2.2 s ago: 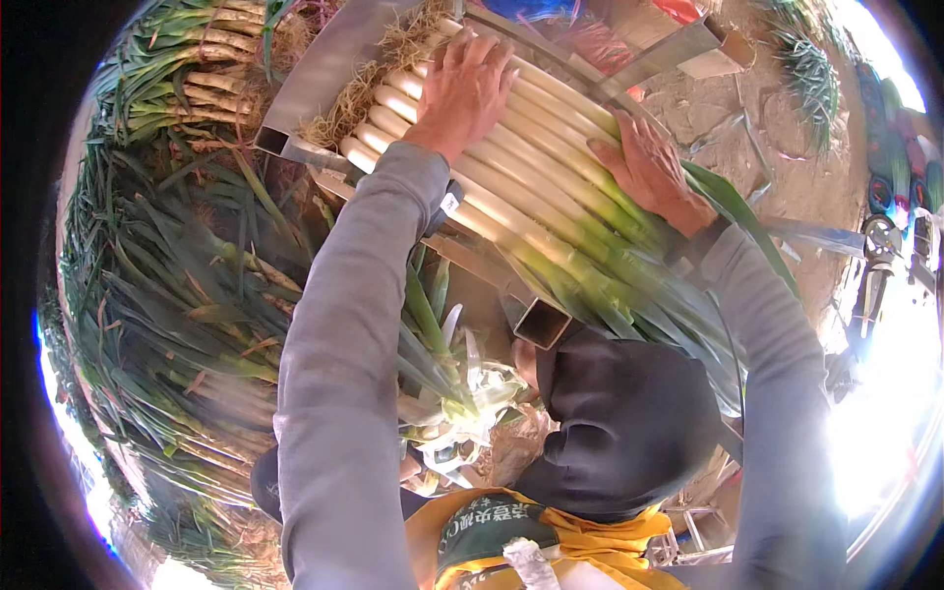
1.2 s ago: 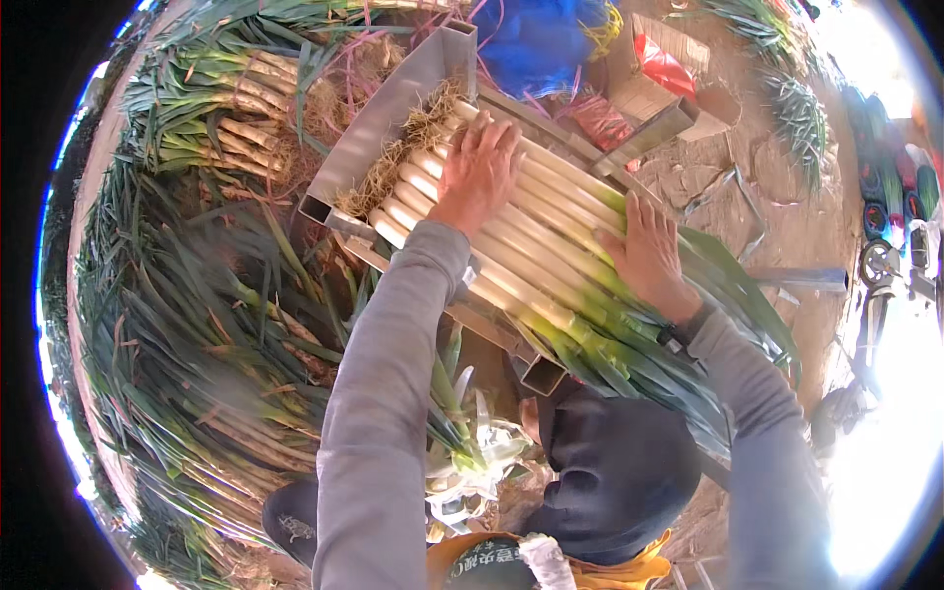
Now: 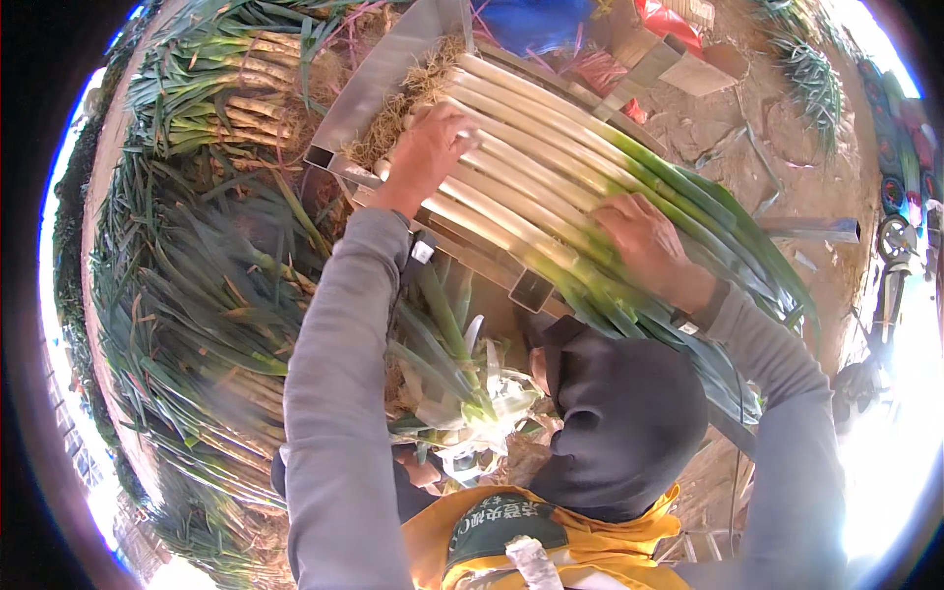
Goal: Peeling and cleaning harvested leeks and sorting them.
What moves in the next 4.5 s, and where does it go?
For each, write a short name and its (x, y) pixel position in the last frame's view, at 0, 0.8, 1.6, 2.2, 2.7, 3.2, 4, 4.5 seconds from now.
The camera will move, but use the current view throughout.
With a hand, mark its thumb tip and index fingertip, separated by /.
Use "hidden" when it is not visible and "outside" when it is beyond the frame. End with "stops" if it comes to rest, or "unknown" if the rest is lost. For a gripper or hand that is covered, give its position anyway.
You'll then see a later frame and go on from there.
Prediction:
left hand: (475, 138)/(472, 126) (493, 149)/(485, 120) (492, 148)/(491, 112) (493, 131)/(486, 100) (492, 114)/(497, 79) (464, 153)/(462, 120) (352, 409)/(346, 371) (244, 486)/(246, 457)
right hand: (610, 235)/(600, 216) (581, 281)/(583, 260) (602, 272)/(587, 245) (639, 191)/(649, 159) (629, 170)/(645, 138) (615, 187)/(620, 150) (615, 203)/(607, 184) (219, 350)/(213, 296)

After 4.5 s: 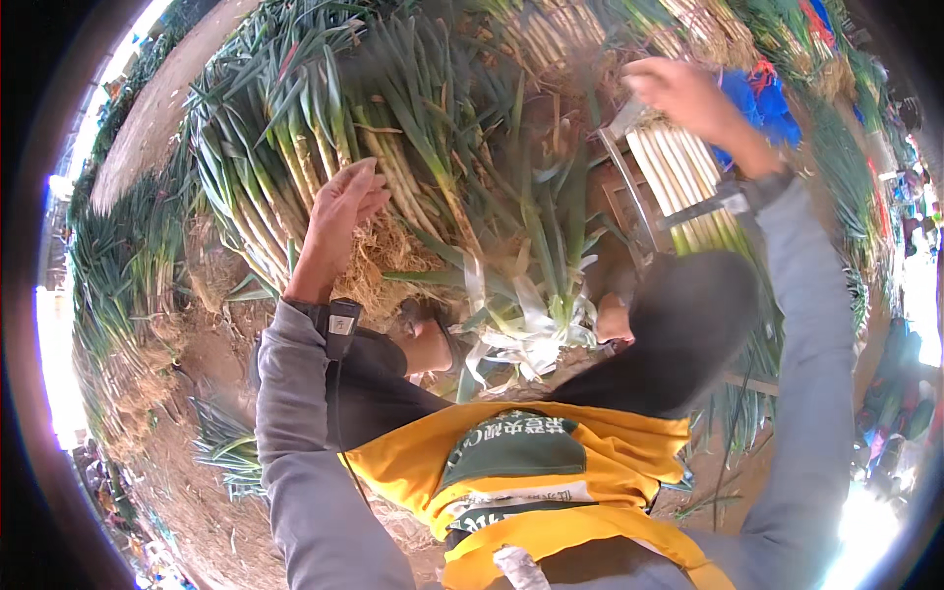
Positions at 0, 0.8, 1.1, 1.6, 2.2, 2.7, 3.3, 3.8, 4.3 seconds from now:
leek with long green leaves: (454, 204) (435, 176) (399, 194) (360, 177) (302, 185) (323, 173) (322, 173) (354, 161) (353, 162)
left hand: (368, 168)/(376, 165) (334, 171)/(347, 170) (373, 134)/(389, 138) (311, 98)/(336, 85) (253, 118)/(263, 106) (271, 109)/(267, 100) (273, 107)/(253, 94) (327, 97)/(330, 82) (341, 88)/(363, 73)
right hand: (631, 81)/(626, 70) (437, 198)/(449, 192) (430, 234)/(436, 210) (398, 164)/(397, 156) (537, 266)/(535, 264) (434, 180)/(429, 169) (489, 304)/(491, 301) (371, 158)/(366, 121) (366, 130)/(377, 114)

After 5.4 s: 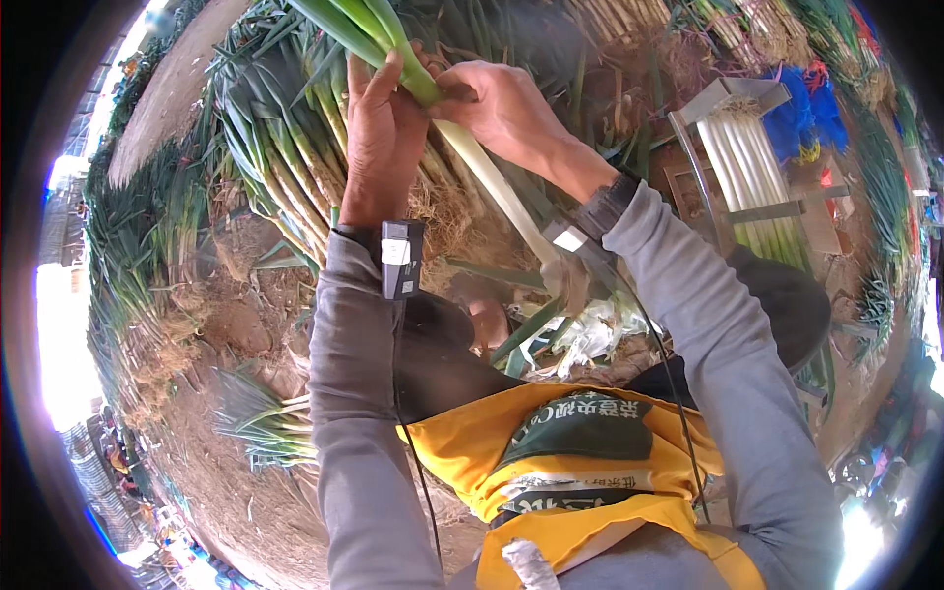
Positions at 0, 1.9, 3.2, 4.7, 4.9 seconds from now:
leek with long green leaves: (450, 125) (352, 142) (320, 113) (733, 231) (726, 225)
left hand: (394, 55)/(390, 31) (276, 115)/(289, 111) (244, 132)/(268, 115) (559, 146)/(565, 154) (583, 147)/(585, 157)
right hand: (433, 104)/(429, 85) (476, 246)/(488, 238) (591, 234)/(581, 211) (742, 247)/(751, 248) (730, 245)/(740, 245)

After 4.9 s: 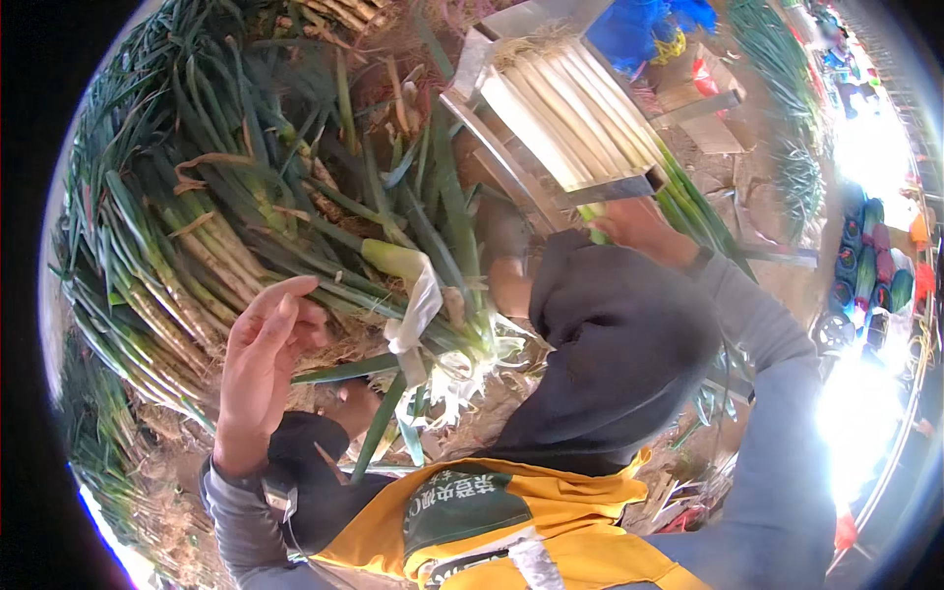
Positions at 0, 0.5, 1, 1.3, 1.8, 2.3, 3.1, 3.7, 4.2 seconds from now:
leek with long green leaves: hidden hidden hidden hidden (333, 251) (273, 211) (180, 331) (201, 379) (175, 374)
peeled white and green leek sheath: (416, 280) (416, 280) (416, 280) (429, 314) hidden hidden hidden hidden hidden
left hand: (282, 295)/(308, 279) (153, 337)/(175, 307) (142, 365)/(153, 335) (137, 389)/(151, 349) (137, 372)/(154, 337) (160, 313)/(178, 284) (106, 306)/(113, 264) (114, 330)/(120, 300) (90, 362)/(89, 315)
right hand: (589, 220)/(604, 210) (682, 140)/(678, 146) (360, 253)/(363, 213) (434, 372)/(434, 368) (347, 296)/(367, 284) (305, 277)/(322, 272) (207, 323)/(204, 286) (273, 338)/(272, 328) (293, 333)/(288, 307)

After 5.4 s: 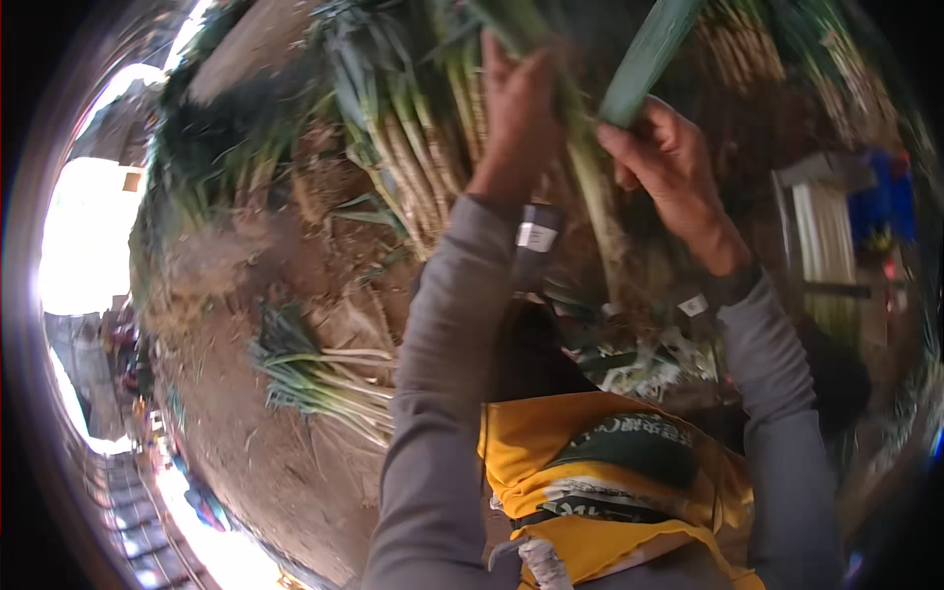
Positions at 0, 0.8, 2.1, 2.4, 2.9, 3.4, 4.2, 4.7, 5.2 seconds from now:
leek with long green leaves: (578, 133) (570, 110) (629, 93) (541, 79) (478, 84) (492, 80) (484, 83) (469, 91) (604, 61)
left hand: (566, 57)/(550, 23) (504, 5)/outside (591, 28)/(581, 16) outside (413, 12)/(394, 12) (407, 41)/(421, 33) (387, 57)/(421, 50) (382, 75)/(410, 78) (562, 42)/(560, 38)
right hand: (608, 133)/(604, 128) (613, 179)/(624, 140) (648, 182)/(653, 175) (653, 242)/(658, 241) (665, 277)/(674, 251) (639, 194)/(646, 174) (626, 190)/(610, 202) (758, 353)/(741, 364) (659, 154)/(662, 132)

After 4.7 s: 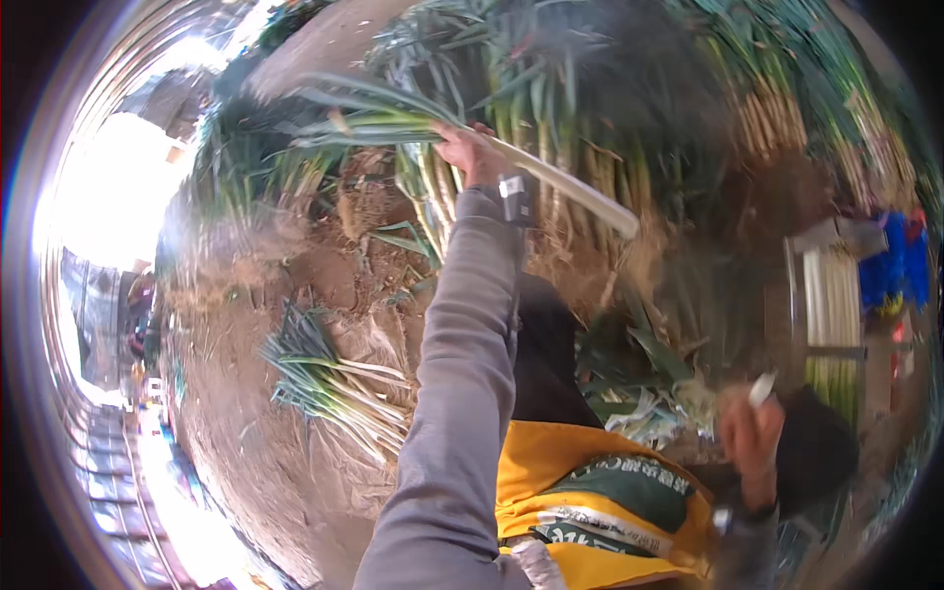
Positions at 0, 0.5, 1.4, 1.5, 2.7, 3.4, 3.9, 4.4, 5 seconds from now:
leek with long green leaves: (501, 147) (616, 133) (648, 174) (657, 183) (657, 200) (543, 114) (626, 141) (655, 187) (540, 141)
left hand: (429, 122)/(451, 128) (581, 114)/(581, 110) (655, 153)/(616, 111) (665, 157)/(632, 115) (662, 156)/(665, 140) (478, 87)/(480, 75) (609, 114)/(596, 94) (629, 114)/(640, 95) (484, 74)/(493, 67)
right hand: (736, 398)/(720, 409) (652, 216)/(656, 197) (657, 111)/(664, 104) (653, 124)/(661, 110) (684, 144)/(683, 156) (655, 301)/(659, 286) (632, 156)/(632, 131) (665, 165)/(664, 158) (807, 279)/(804, 272)

